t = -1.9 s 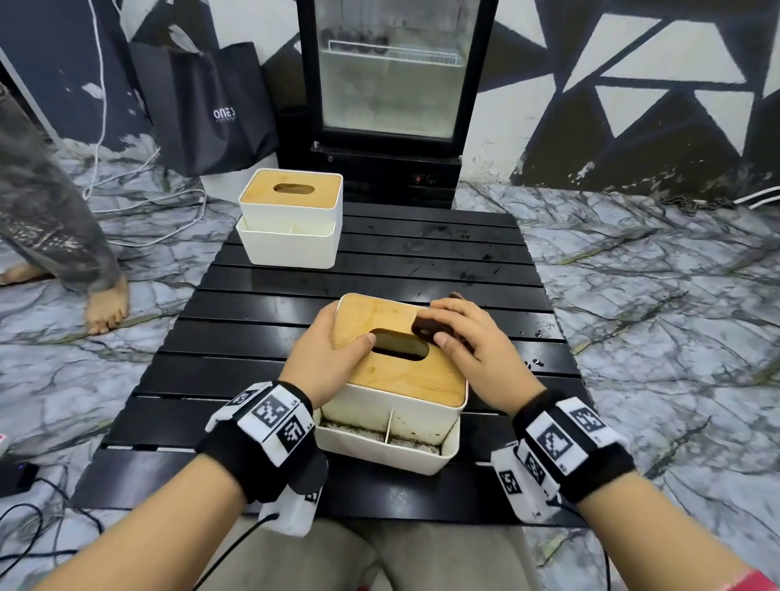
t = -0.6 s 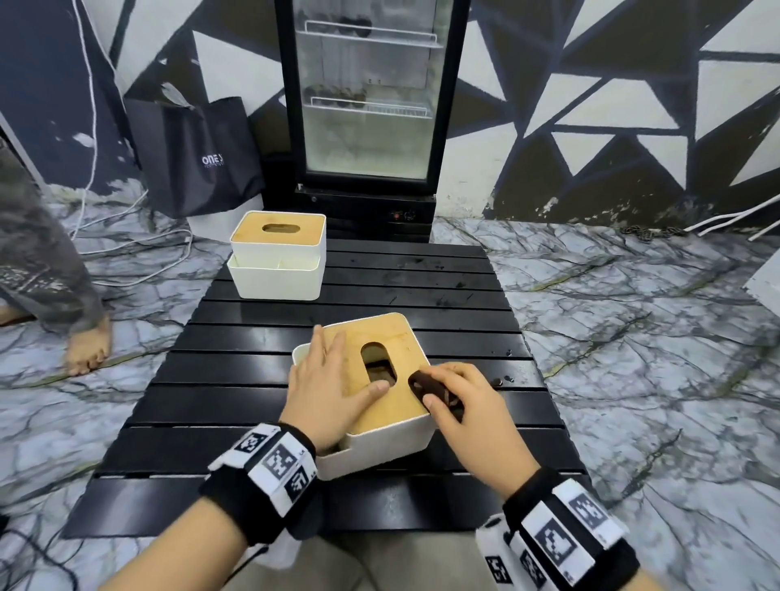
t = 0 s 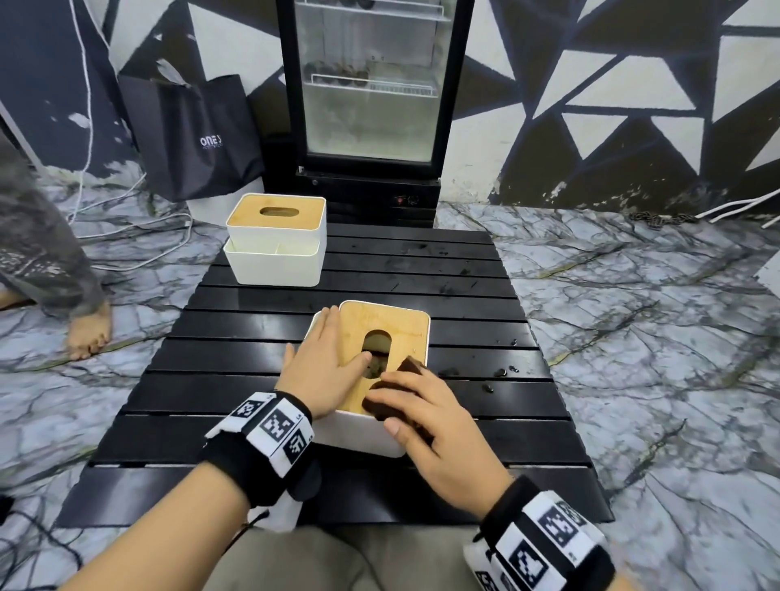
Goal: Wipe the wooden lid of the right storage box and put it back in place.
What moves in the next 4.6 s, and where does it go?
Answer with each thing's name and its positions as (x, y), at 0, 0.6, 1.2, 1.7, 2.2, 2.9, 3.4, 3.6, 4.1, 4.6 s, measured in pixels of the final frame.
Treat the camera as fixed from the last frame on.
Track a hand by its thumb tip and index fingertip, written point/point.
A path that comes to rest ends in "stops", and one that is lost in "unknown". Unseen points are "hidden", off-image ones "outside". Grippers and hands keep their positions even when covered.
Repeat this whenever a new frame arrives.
white storage box with wooden lid: (372, 378) (370, 379) (369, 378) (369, 376) (372, 365) (373, 365) (369, 367) (368, 366) (372, 368) (369, 356)
small dark brown towel: (392, 396) (401, 334) (397, 336) (400, 322) (419, 352) (390, 373) (395, 353) (388, 374) (404, 335) (411, 340)
left hand: (368, 349)/(337, 302) (368, 349)/(342, 299) (371, 351)/(345, 299) (382, 341)/(342, 290) (375, 404)/(354, 309) (353, 327)/(324, 286) (351, 326)/(324, 286) (352, 327)/(328, 286) (354, 326)/(330, 288) (369, 355)/(352, 306)
right hand: (389, 415)/(370, 389) (400, 339)/(385, 320) (398, 344)/(380, 327) (401, 324)/(387, 307) (418, 354)/(403, 333) (390, 384)/(374, 362) (397, 363)/(380, 341) (390, 388)/(369, 364) (405, 340)/(387, 321) (407, 342)/(400, 318)

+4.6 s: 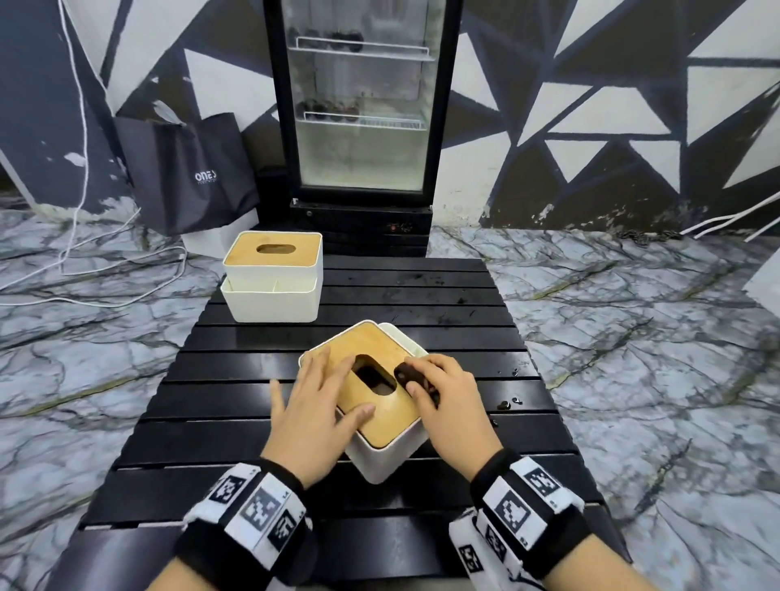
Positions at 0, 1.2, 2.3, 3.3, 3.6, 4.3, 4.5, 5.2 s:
white storage box with wooden lid: (372, 397) (366, 403) (369, 406) (371, 401) (374, 403) (372, 402) (373, 403) (417, 349)
small dark brown towel: (414, 379) (386, 358) (388, 360) (438, 404) (469, 444) (477, 469) stops
left hand: (373, 397)/(354, 346) (346, 361)/(326, 324) (363, 366)/(336, 331) (338, 420)/(333, 374) (354, 454)/(334, 372) (345, 458)/(333, 378) (333, 456)/(332, 389) (380, 385)/(382, 337)
right hand: (410, 381)/(402, 356) (396, 364)/(375, 341) (397, 368)/(376, 344) (444, 423)/(423, 390) (475, 461)/(455, 433) (451, 441)/(447, 384) (425, 444)/(415, 384) (464, 382)/(451, 341)

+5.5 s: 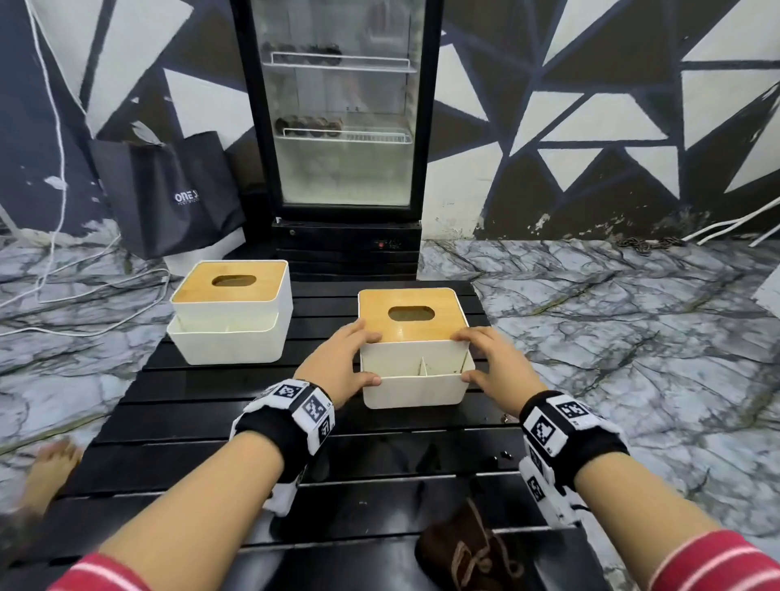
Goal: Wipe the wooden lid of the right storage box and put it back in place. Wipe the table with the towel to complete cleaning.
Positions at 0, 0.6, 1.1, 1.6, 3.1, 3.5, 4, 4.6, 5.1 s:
white storage box with wooden lid: (414, 346) (424, 308) stops
small dark brown towel: (469, 554) (469, 554) (469, 554) (469, 554) (444, 449) (423, 454) (427, 473) (466, 453) (453, 439)
left hand: (380, 377)/(381, 331) (395, 330)/(395, 292) (396, 328)/(397, 293) (397, 371)/(385, 318) (369, 509)/(353, 427) (369, 511)/(353, 426) (379, 506)/(361, 421) (427, 523)/(408, 429) (427, 524)/(408, 430)
right hand: (464, 377)/(452, 339) (468, 331)/(458, 299) (468, 330)/(459, 297) (457, 377)/(447, 336) (425, 491)/(386, 432) (438, 488)/(393, 434) (450, 495)/(406, 441) (484, 488)/(465, 432) (482, 465)/(459, 417)

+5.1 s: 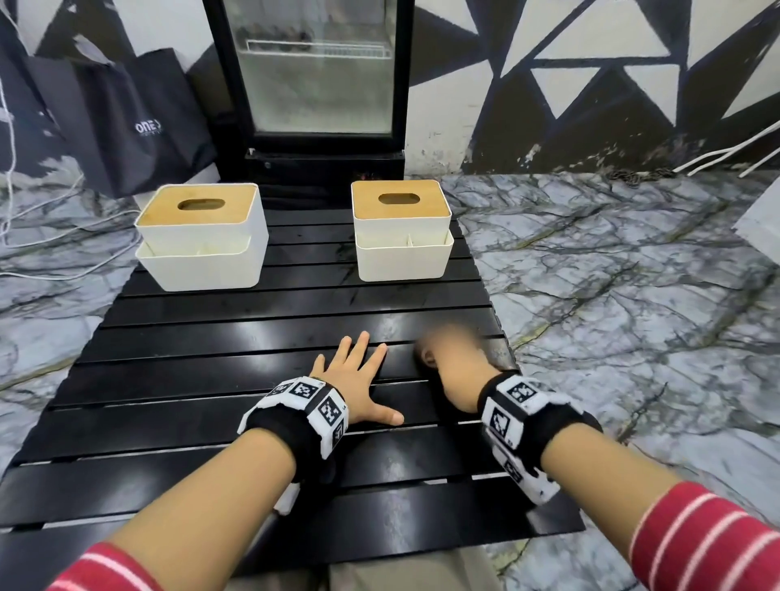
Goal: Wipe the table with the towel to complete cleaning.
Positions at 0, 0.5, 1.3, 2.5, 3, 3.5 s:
small dark brown towel: (429, 353) (432, 369) (331, 352) (340, 393) (397, 383) (437, 413)
left hand: (401, 420)/(384, 343) (401, 419)/(384, 343) (215, 437)/(196, 360) (217, 446)/(197, 366) (329, 431)/(307, 364) (424, 494)/(396, 406)
right hand: (452, 370)/(433, 330) (453, 389)/(421, 344) (317, 376)/(309, 331) (366, 428)/(311, 383) (420, 430)/(376, 376) (459, 457)/(421, 410)

